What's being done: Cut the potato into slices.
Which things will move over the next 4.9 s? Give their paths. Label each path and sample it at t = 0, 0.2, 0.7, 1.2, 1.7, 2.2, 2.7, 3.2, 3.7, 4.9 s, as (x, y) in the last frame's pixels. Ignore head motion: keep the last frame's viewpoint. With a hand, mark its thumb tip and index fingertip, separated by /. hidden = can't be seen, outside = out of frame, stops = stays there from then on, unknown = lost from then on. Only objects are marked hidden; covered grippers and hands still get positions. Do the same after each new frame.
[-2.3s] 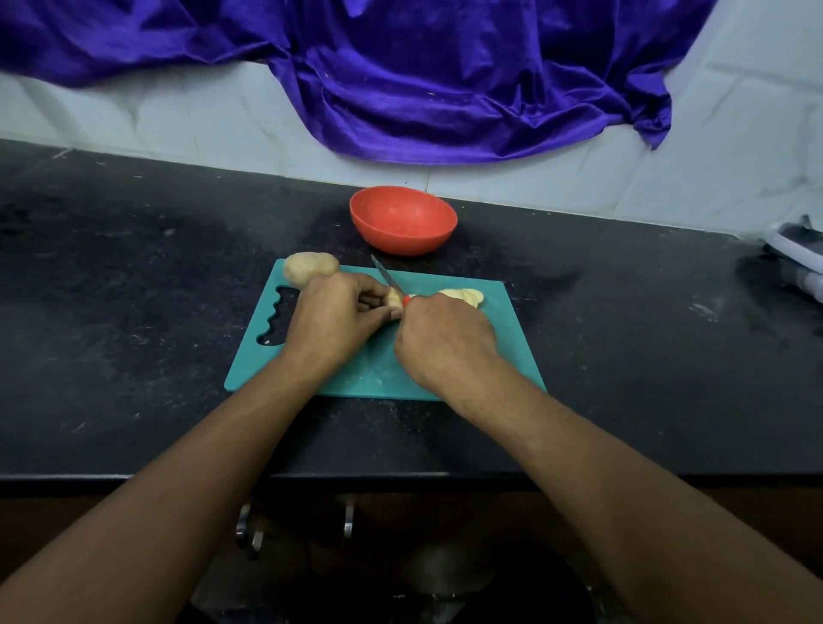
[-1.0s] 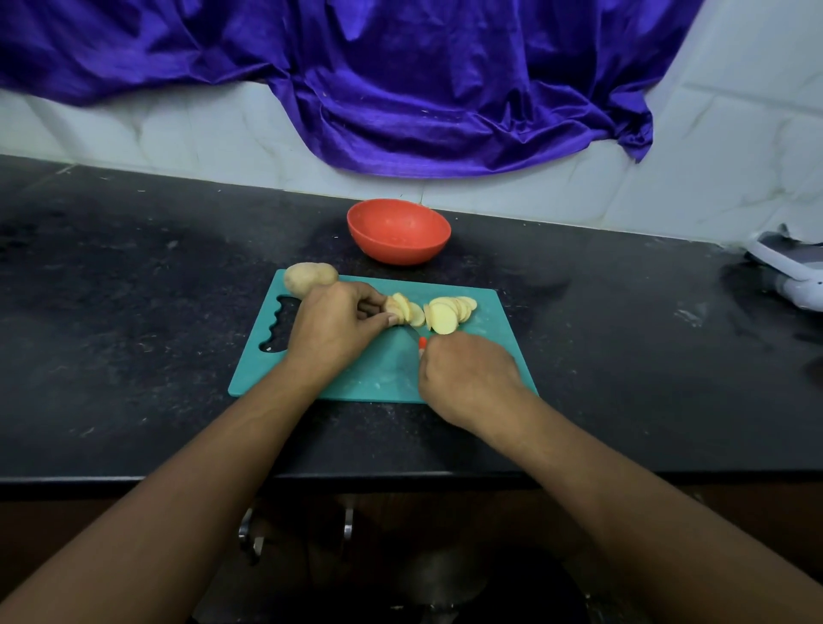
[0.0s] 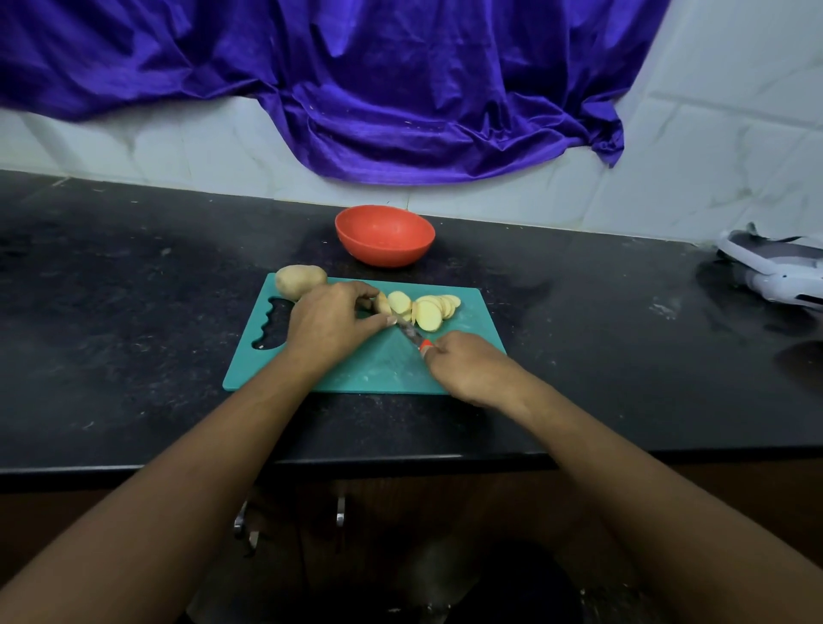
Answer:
small knife with orange handle: (419, 341) (420, 340) (421, 336) (404, 315) (394, 310) (387, 304) (394, 313) (403, 309) (395, 309) (404, 323)
left hand: (392, 313)/(375, 289) (393, 310)/(379, 285) (387, 314)/(379, 296) (388, 315)/(381, 302) (388, 317)/(379, 306) (387, 315)/(378, 302) (391, 318)/(376, 308) (384, 313)/(378, 300) stops
right hand: (422, 342)/(436, 371) (423, 345)/(437, 374) (423, 338)/(439, 367) (409, 325)/(421, 346) (406, 326)/(411, 331) (401, 321)/(404, 321) (406, 327)/(411, 331) (415, 325)/(418, 333) (408, 326)/(411, 326) (404, 328)/(418, 354)

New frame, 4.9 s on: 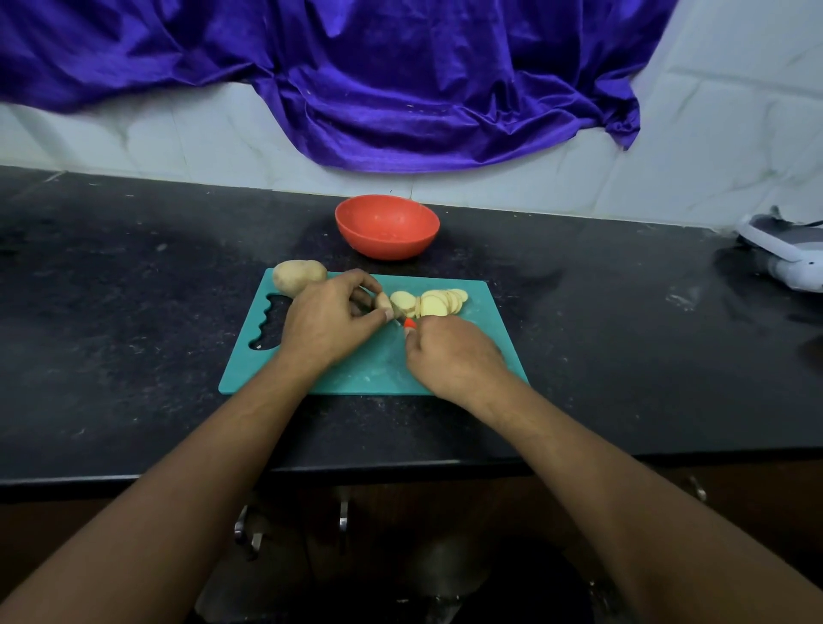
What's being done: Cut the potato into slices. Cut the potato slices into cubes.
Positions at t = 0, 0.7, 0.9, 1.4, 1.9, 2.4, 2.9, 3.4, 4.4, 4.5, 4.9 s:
small knife with orange handle: (406, 320) (418, 322) (421, 326) (419, 329) (414, 335) (406, 328) (398, 321) (408, 325) (403, 339) (397, 340) (384, 332)
partly cut potato: (383, 306) (393, 317) (392, 315) (377, 326) (372, 326) (373, 325) (374, 326) (372, 327) (365, 336) stops
left hand: (390, 309)/(380, 293) (373, 315)/(381, 305) (399, 322)/(394, 295) (379, 329)/(380, 318) (380, 321)/(368, 316) (381, 321)/(366, 317) (382, 322)/(370, 320) (381, 322)/(370, 318) (369, 331)/(359, 328) stops
right hand: (407, 326)/(421, 352) (421, 329)/(437, 354) (423, 331)/(440, 357) (422, 333)/(438, 359) (416, 339)/(433, 362) (411, 335)/(429, 361) (407, 330)/(419, 339) (411, 330)/(426, 351) (405, 345)/(421, 372) (400, 348)/(416, 370) (389, 343)/(397, 350)

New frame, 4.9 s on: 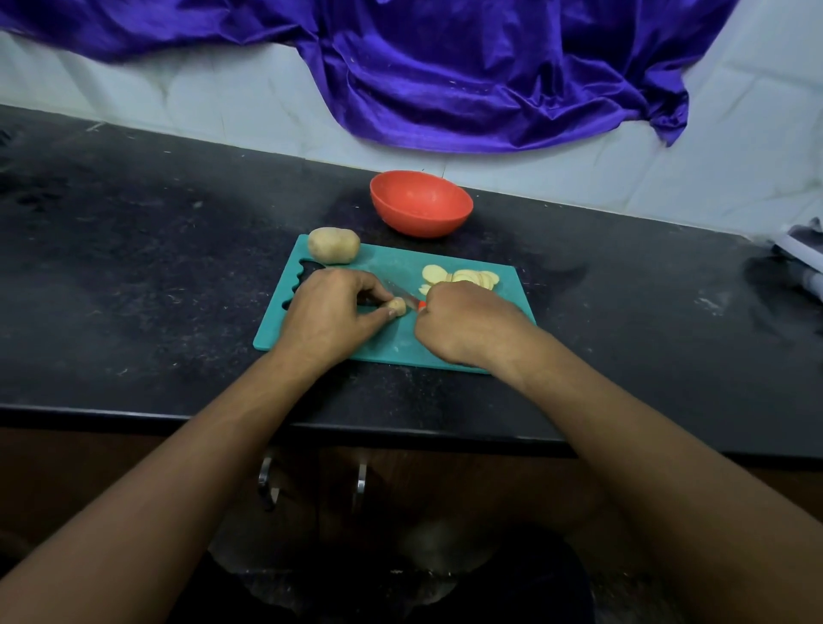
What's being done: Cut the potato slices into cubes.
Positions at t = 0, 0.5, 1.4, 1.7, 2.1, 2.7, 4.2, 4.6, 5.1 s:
small knife with orange handle: (418, 304) (405, 291) (425, 310) (416, 304) (418, 320) (420, 333) (408, 296) (403, 301) (402, 304)
right hand: (423, 314)/(429, 322) (411, 300)/(426, 313) (437, 320)/(440, 339) (434, 314)/(438, 333) (416, 338)/(426, 349) (414, 348)/(422, 353) (431, 302)/(432, 321) (424, 317)/(436, 335) (409, 323)/(417, 328)

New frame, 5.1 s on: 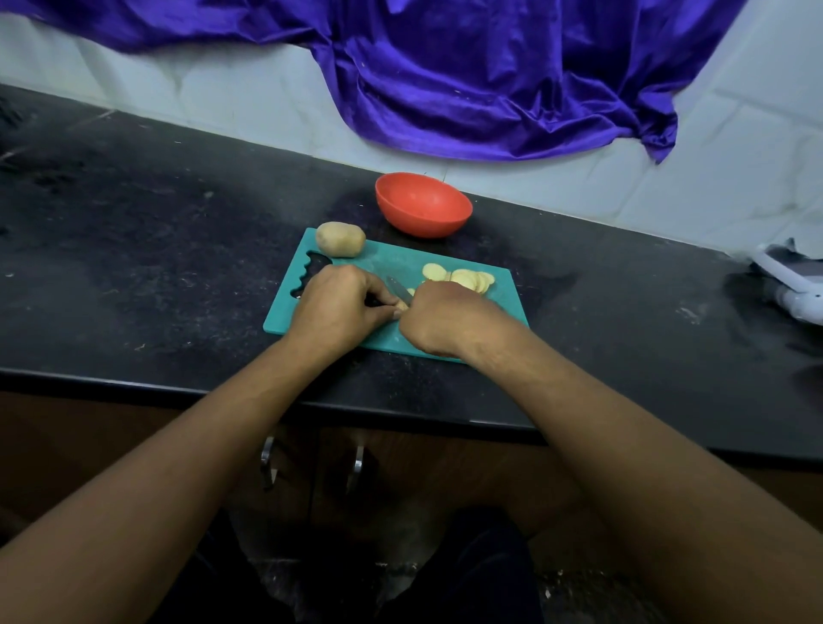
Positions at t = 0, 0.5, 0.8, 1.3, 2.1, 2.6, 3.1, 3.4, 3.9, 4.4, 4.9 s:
small knife with orange handle: (405, 297) (409, 320) (423, 332) (419, 310) (410, 324) (431, 326) (456, 296) (451, 300) (447, 306) (439, 318) (443, 316)
left hand: (399, 309)/(398, 303) (400, 309)/(397, 300) (402, 305)/(397, 297) (399, 308)/(394, 299) (399, 306)/(394, 301) (398, 310)/(392, 303) (419, 327)/(402, 287) (418, 316)/(403, 296) (419, 311)/(400, 282) (394, 312)/(397, 276) (401, 312)/(408, 278)
right hand: (411, 314)/(417, 320) (406, 343)/(415, 339) (424, 351)/(430, 356) (424, 321)/(430, 333) (413, 348)/(418, 341) (431, 328)/(438, 360) (455, 300)/(456, 334) (448, 306)/(457, 339) (446, 309)/(455, 339) (439, 323)/(456, 346) (443, 318)/(460, 345)

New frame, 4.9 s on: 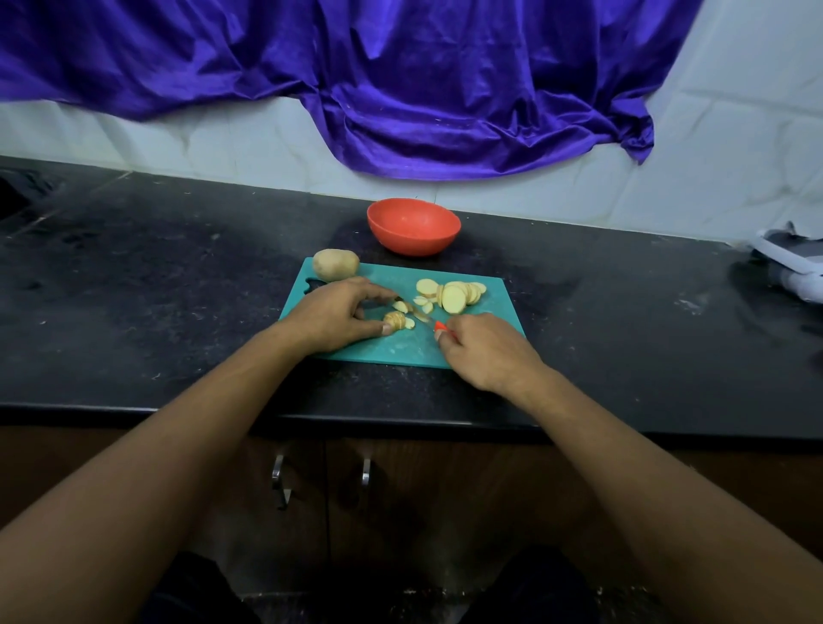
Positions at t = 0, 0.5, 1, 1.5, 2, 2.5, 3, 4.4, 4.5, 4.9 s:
small knife with orange handle: (435, 325) (446, 335) (430, 328) (420, 316) (411, 315) (416, 309) (417, 312) (422, 310) (416, 314) (413, 314)
left hand: (395, 326)/(400, 294) (394, 326)/(402, 306) (398, 329)/(402, 312) (400, 332)/(392, 310) (398, 331)/(391, 314) (400, 326)/(390, 307) (395, 327)/(388, 307) (404, 317)/(392, 308) stops
right hand: (435, 328)/(453, 352) (447, 338)/(466, 363) (428, 333)/(444, 352) (420, 324)/(437, 340) (411, 321)/(430, 333) (418, 315)/(431, 331) (416, 318)/(430, 329) (422, 313)/(436, 332) (418, 313)/(431, 339) (416, 319)/(429, 338)

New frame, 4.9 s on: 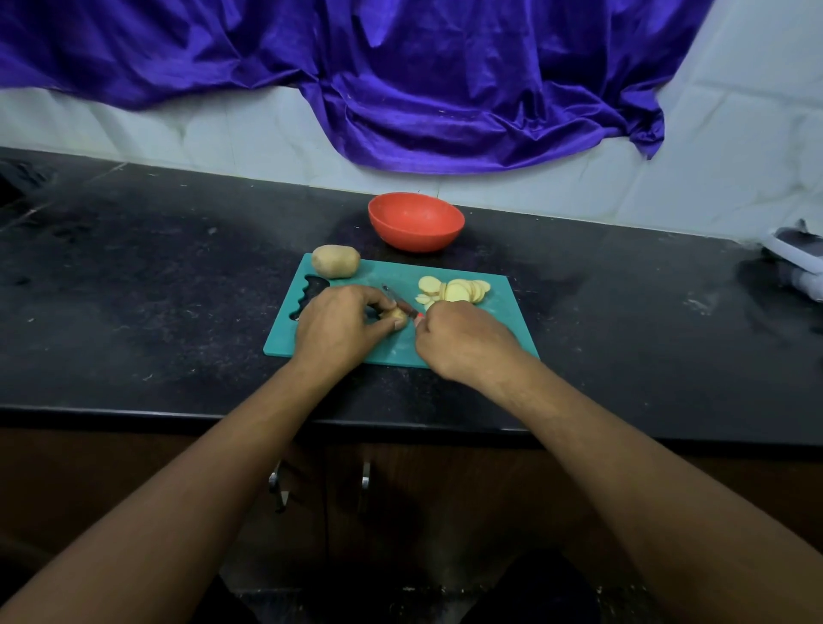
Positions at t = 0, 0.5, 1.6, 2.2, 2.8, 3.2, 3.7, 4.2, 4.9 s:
small knife with orange handle: (415, 314) (405, 308) (423, 316) (414, 322) (417, 338) (424, 325) (415, 327) (405, 323) (432, 341)
right hand: (418, 320)/(431, 339) (413, 325)/(419, 329) (422, 323)/(433, 348) (413, 336)/(423, 345) (421, 356)/(428, 355) (422, 329)/(434, 355) (412, 341)/(426, 354) (407, 342)/(417, 341) (430, 342)/(442, 372)

